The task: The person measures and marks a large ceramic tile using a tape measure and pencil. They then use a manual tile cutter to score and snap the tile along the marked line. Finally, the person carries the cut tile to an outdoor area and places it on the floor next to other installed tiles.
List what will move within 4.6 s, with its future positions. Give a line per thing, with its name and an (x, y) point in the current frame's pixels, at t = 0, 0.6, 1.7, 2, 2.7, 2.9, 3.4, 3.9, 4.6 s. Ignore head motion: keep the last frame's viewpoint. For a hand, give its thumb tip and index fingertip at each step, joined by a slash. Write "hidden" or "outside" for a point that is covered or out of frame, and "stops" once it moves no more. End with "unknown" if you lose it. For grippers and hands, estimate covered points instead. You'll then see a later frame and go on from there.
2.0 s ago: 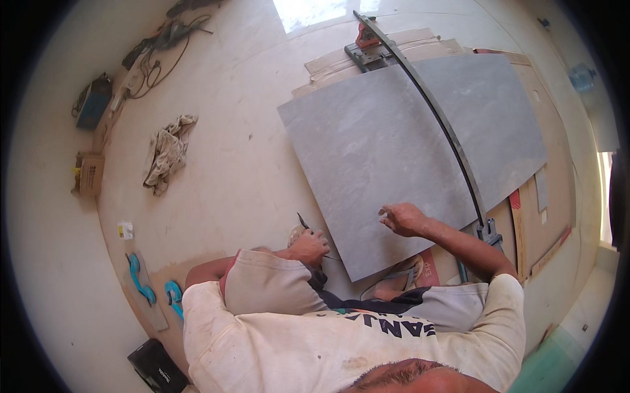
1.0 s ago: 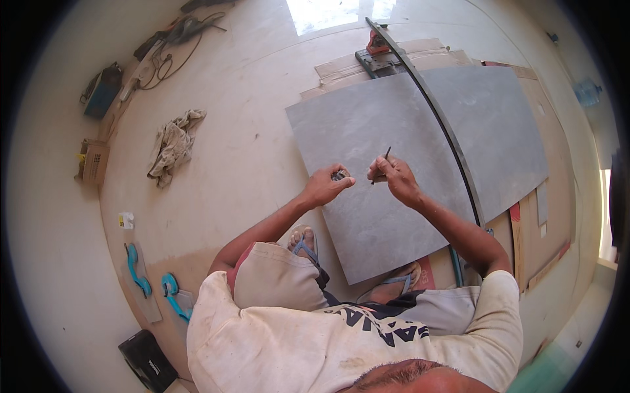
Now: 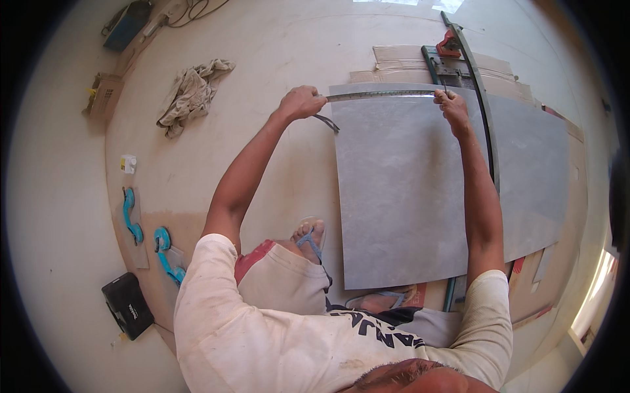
right hand: (436, 90)/(434, 98) (440, 85)/(439, 95) (447, 87)/(450, 86) (449, 86)/(451, 86) (450, 86)/(451, 85) stops

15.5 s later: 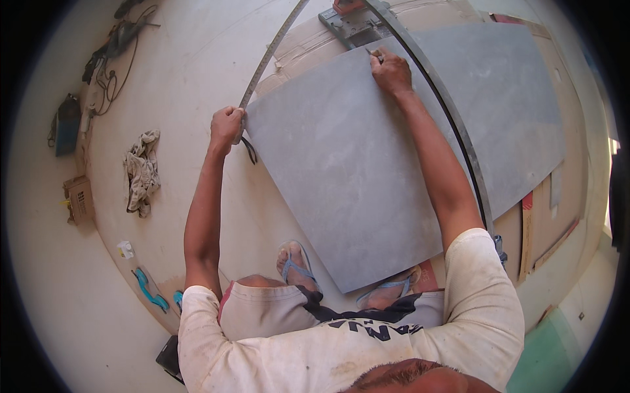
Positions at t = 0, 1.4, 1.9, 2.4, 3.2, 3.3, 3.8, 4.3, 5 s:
tape measure with black strap: (238, 132) (233, 152) (237, 155) (245, 138) (240, 130) (240, 131) (242, 132) (239, 130) (226, 160)
dark pencil: (375, 55) (406, 70) (400, 75) (396, 66) (387, 52) (386, 51) (387, 45) (387, 47) (406, 74)
left hand: (241, 112)/(244, 118) (236, 145)/(239, 148) (241, 151)/(241, 154) (247, 132)/(248, 133) (241, 126)/(243, 128) (241, 126)/(243, 128) (242, 124)/(242, 129) (240, 124)/(240, 127) (235, 151)/(234, 157)
right hand: (374, 57)/(375, 55) (399, 76)/(400, 71) (390, 80)/(392, 72) (386, 69)/(389, 62) (376, 54)/(379, 59) (375, 53)/(379, 60) (378, 50)/(382, 58) (377, 50)/(382, 58) (398, 76)/(398, 76)

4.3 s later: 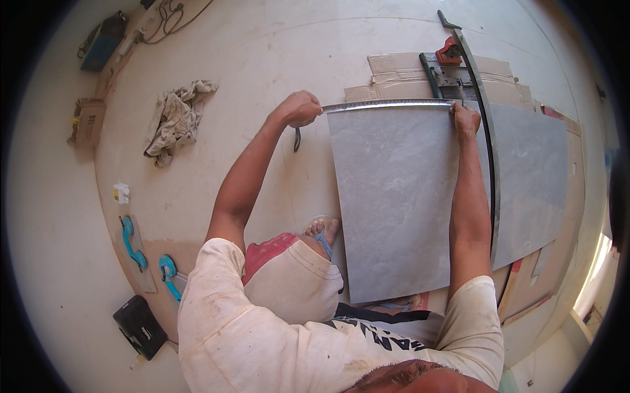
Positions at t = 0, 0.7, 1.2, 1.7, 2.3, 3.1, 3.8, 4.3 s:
tape measure with black strap: (310, 116) (307, 143) (324, 263) (346, 295) (339, 294) stops
dark pencil: (462, 102) (475, 136) (475, 201) (463, 260) (456, 275) (453, 278) stops
left hand: (319, 112)/(315, 114) (317, 138)/(310, 142) (321, 248)/(315, 249) (349, 288)/(343, 291) (344, 292)/(340, 293) (345, 293)/(341, 294) (344, 294)/(343, 290) (342, 292)/(337, 292)
right hand: (454, 102)/(453, 109) (470, 136)/(468, 134) (471, 203)/(471, 194) (463, 258)/(464, 253) (454, 275)/(456, 270) (452, 278)/(454, 273) stops

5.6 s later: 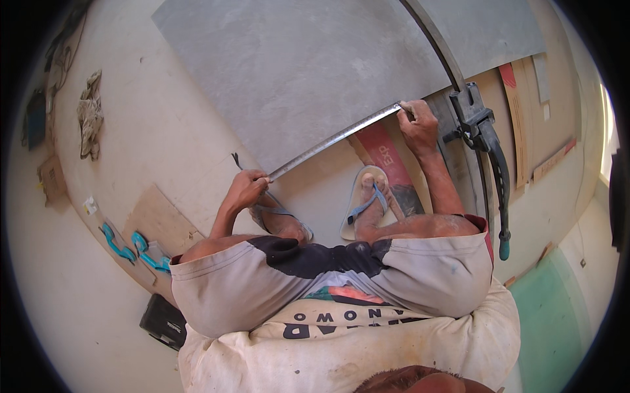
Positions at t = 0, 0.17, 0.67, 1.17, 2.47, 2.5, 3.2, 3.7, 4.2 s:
dark pencil: (407, 111) (409, 115) (409, 112) (406, 109) (406, 106) (404, 103) (421, 119) (417, 118) (414, 119)
right hand: (403, 110)/(405, 107) (405, 113)/(407, 111) (405, 111)/(409, 112) (403, 108)/(407, 109) (402, 106)/(407, 107) (401, 103)/(405, 104) (420, 121)/(419, 113) (416, 118)/(415, 111) (412, 118)/(412, 113)

